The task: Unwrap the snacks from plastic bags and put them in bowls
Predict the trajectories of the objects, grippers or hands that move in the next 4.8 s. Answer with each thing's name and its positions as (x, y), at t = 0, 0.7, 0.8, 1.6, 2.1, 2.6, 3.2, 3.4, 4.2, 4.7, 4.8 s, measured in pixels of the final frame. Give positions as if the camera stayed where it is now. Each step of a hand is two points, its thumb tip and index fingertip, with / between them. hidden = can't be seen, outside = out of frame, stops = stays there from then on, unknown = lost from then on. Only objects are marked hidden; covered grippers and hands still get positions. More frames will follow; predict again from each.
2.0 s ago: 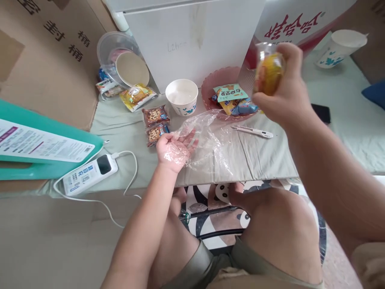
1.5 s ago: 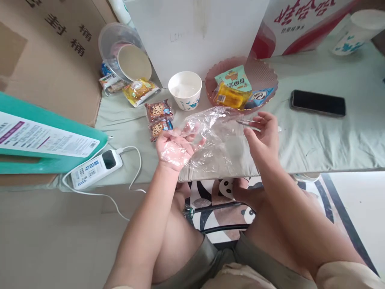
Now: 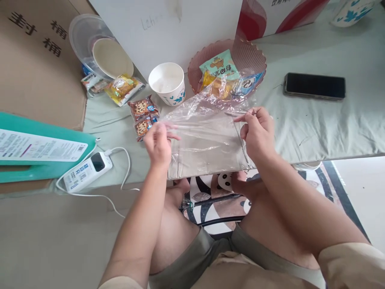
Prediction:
clear plastic wrap: (206, 128) (201, 131) (201, 131) (203, 132) (211, 138) (212, 135) (208, 132) (208, 130) (215, 128) (271, 145) (278, 154)
left hand: (161, 119)/(169, 126) (157, 118)/(161, 123) (153, 117)/(158, 120) (170, 133)/(160, 130) (181, 141)/(178, 136) (170, 133)/(166, 128) (166, 129)/(165, 133) (165, 125)/(162, 132) (191, 137)/(172, 118) (193, 131)/(178, 108) (199, 135)/(184, 107)
right hand: (244, 112)/(249, 118) (239, 111)/(236, 117) (243, 110)/(239, 117) (235, 125)/(237, 108) (237, 123)/(242, 122) (240, 117)/(247, 120) (239, 115)/(247, 118) (238, 115)/(246, 118) (246, 119)/(253, 120) (274, 130)/(277, 134) (276, 131)/(277, 138)

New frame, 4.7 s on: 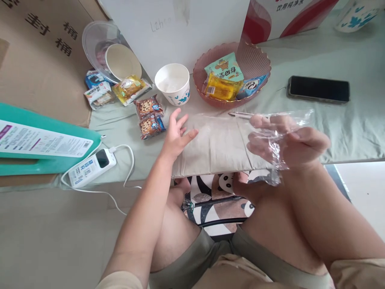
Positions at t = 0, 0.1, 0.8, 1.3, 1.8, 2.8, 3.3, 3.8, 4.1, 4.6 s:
clear plastic wrap: (276, 144) (282, 153) (220, 122) (212, 130) (213, 135) (198, 131) (203, 131) (205, 132) (209, 148) (205, 140)
left hand: (198, 130)/(183, 108) (203, 134)/(189, 107) (207, 129)/(196, 133) (208, 132)/(207, 130) (203, 139)/(205, 131) (190, 127)/(187, 123) (196, 132)/(195, 127) (198, 137)/(193, 132) (189, 134)/(192, 141) (195, 137)/(185, 118)
right hand: (279, 129)/(281, 134) (281, 130)/(281, 139) (285, 102)/(262, 112) (216, 139)/(218, 140) (231, 122)/(233, 124) (216, 153)/(213, 138) (211, 136)/(212, 139) (219, 135)/(211, 126) (224, 138)/(219, 139) (216, 138)/(220, 128)

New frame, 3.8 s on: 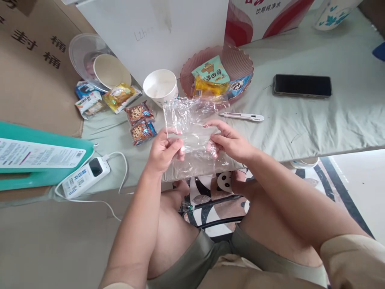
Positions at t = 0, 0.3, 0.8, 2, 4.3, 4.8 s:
clear plastic wrap: (194, 135) (199, 151) (194, 142) (197, 150) hidden hidden
clear plastic wrap: (143, 132) (143, 132) (143, 132) (143, 132) (143, 132) (144, 142)
blue and brown snack packet pair: (143, 132) (143, 132) (143, 132) (143, 132) (143, 132) (144, 142)
left hand: (186, 141)/(182, 136) (177, 138)/(181, 144) (184, 141)/(174, 122) (182, 143)/(183, 129) (174, 128)/(173, 140) (199, 147)/(199, 139)
right hand: (207, 137)/(200, 129) (212, 139)/(207, 141) (204, 140)/(208, 130) (204, 159)/(206, 156) (119, 61)/(130, 70) (148, 142)/(136, 141)

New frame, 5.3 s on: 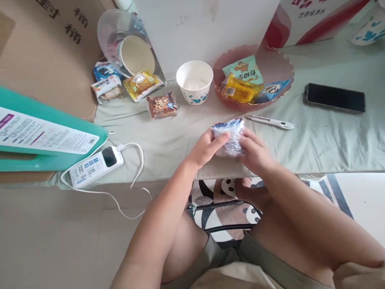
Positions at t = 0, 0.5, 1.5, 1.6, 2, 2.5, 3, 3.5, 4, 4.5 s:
clear plastic wrap: (229, 137) (212, 126) (215, 122) (205, 116) (216, 135) (223, 138) (226, 138) (226, 138) (227, 148) (235, 142)
blue and brown snack packet pair: (229, 137) (211, 125) (214, 121) (204, 116) (215, 135) (222, 138) (224, 138) (225, 138) (226, 148) (234, 142)
white utility knife: (270, 122) (264, 126) (246, 142) (246, 144) (262, 128) (289, 128) stops
left hand: (227, 130)/(225, 132) (216, 126)/(206, 111) (222, 129)/(208, 108) (212, 122)/(198, 104) (217, 134)/(206, 125) (216, 146)/(219, 132) (216, 147)/(223, 135) (226, 136)/(225, 139) (223, 146)/(223, 148) (245, 152)/(240, 131)
right hand: (234, 136)/(230, 133) (261, 129)/(261, 127) (229, 146)/(230, 159) (231, 147)/(230, 160) (259, 134)/(254, 124) (229, 150)/(223, 137) (240, 139)/(231, 136) (241, 142)/(234, 126) (240, 139)/(237, 143) (250, 128)/(248, 134)

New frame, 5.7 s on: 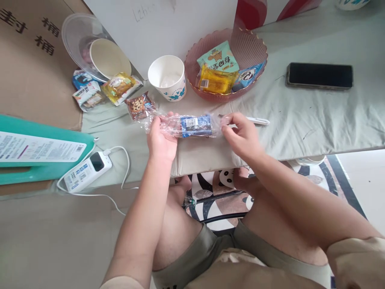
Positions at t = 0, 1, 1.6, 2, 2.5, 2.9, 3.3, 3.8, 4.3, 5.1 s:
clear plastic wrap: (183, 125) (196, 143) (171, 153) (160, 149) (152, 147) (156, 143) (166, 145) (167, 162) (202, 142) (196, 133)
blue and brown snack packet pair: (196, 126) (201, 136) (197, 147) (206, 131) (204, 143) (229, 123) (233, 47) (238, 60) stops
left hand: (160, 113)/(167, 121) (181, 117)/(179, 128) (105, 105)/(141, 123) unknown
right hand: (222, 127)/(222, 129) (202, 141)/(208, 121) (195, 138)/(192, 138) (213, 128)/(209, 129) (214, 149)/(205, 142) (228, 131)/(224, 119) (238, 63)/(244, 23) (196, 161)/(190, 129) (234, 106)/(230, 121) (244, 100)/(240, 117)

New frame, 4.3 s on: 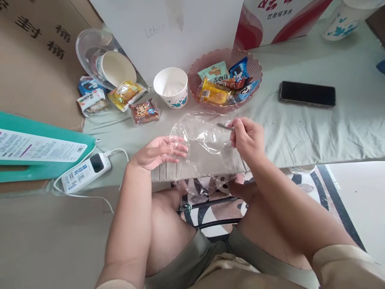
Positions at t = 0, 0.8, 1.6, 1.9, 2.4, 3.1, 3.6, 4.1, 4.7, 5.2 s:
clear plastic wrap: (202, 149) (197, 140) (204, 141) (203, 140) (203, 139) (203, 140) (209, 146) (192, 140) (186, 146) (185, 140)
left hand: (176, 145)/(182, 141) (134, 112)/(149, 127) (172, 128)/(167, 129) (160, 123)/(161, 129) (178, 147)/(175, 140) (163, 135)/(157, 139) (160, 130)/(163, 140) (158, 140)/(153, 122) (165, 143)/(161, 125) (154, 138)/(150, 122)
right hand: (232, 118)/(228, 131) (241, 112)/(237, 127) (245, 110)/(239, 126) (249, 109)/(241, 125) (236, 122)/(232, 123) (234, 127)/(242, 130) (259, 107)/(248, 129) (235, 135)/(231, 133) (215, 149)/(209, 145) (212, 160)/(216, 165)

